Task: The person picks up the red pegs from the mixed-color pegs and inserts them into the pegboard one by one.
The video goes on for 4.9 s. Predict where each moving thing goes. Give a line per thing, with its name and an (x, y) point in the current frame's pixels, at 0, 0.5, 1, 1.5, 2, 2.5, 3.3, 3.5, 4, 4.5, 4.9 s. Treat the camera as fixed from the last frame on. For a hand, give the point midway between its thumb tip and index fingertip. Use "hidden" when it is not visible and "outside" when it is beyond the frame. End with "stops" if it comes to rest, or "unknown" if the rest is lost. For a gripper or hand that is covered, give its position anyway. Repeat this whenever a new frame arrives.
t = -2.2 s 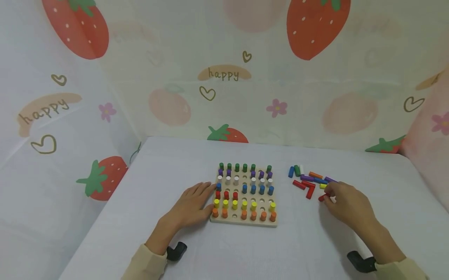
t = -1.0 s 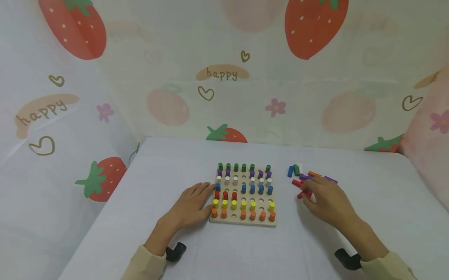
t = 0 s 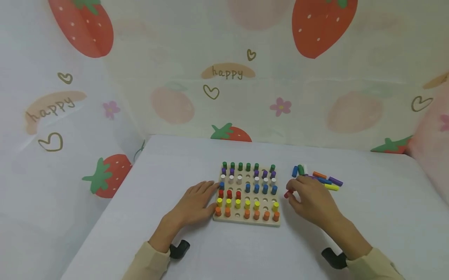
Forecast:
red peg: (288, 194) (279, 195) (271, 193) (260, 196) (253, 196) (248, 195) stops
right hand: (280, 191) (271, 192) (262, 193) (254, 194) (246, 192) (243, 193) (245, 193) (250, 192) (264, 190) (280, 189) (294, 189)

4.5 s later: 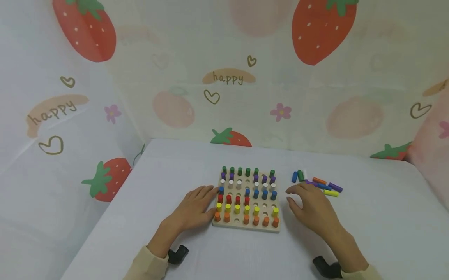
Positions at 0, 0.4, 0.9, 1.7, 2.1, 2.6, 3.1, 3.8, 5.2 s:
red peg: (313, 197) (313, 197) (313, 199) (315, 199) (317, 199) (315, 198) (313, 198) (300, 201) (265, 200)
right hand: (279, 193) (293, 193) (303, 195) (309, 199) (312, 200) (310, 197) (304, 196) (292, 198) (258, 197)

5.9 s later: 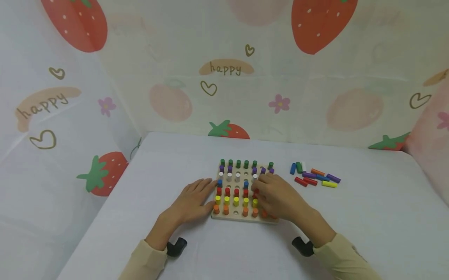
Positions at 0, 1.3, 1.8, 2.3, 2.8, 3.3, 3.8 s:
right hand: (249, 193) (255, 190) (268, 184) (285, 180) (293, 182) (294, 183) (294, 185)

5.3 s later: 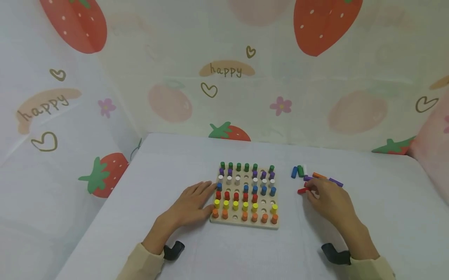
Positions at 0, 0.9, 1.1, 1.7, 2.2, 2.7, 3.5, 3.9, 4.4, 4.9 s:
red peg: (304, 191) (304, 193) (303, 193) (297, 191) (287, 194) (276, 197) (266, 199) stops
right hand: (298, 188) (296, 190) (295, 189) (290, 188) (279, 192) (268, 195) (258, 197) (257, 197) (256, 197) (263, 193)

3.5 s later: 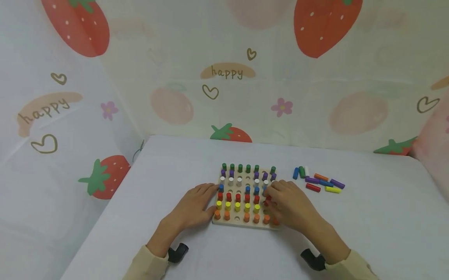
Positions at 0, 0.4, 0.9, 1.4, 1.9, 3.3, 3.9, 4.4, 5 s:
right hand: (260, 199) (258, 198) (258, 198) (265, 195) (277, 188) (304, 188) (307, 192) (309, 192) (305, 189)

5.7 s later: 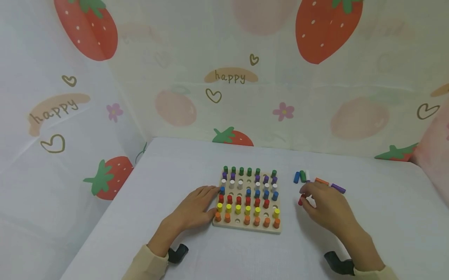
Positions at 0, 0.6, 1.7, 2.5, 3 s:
red peg: (302, 200) (292, 201) (279, 203) stops
right hand: (293, 194) (283, 198) (271, 201) stops

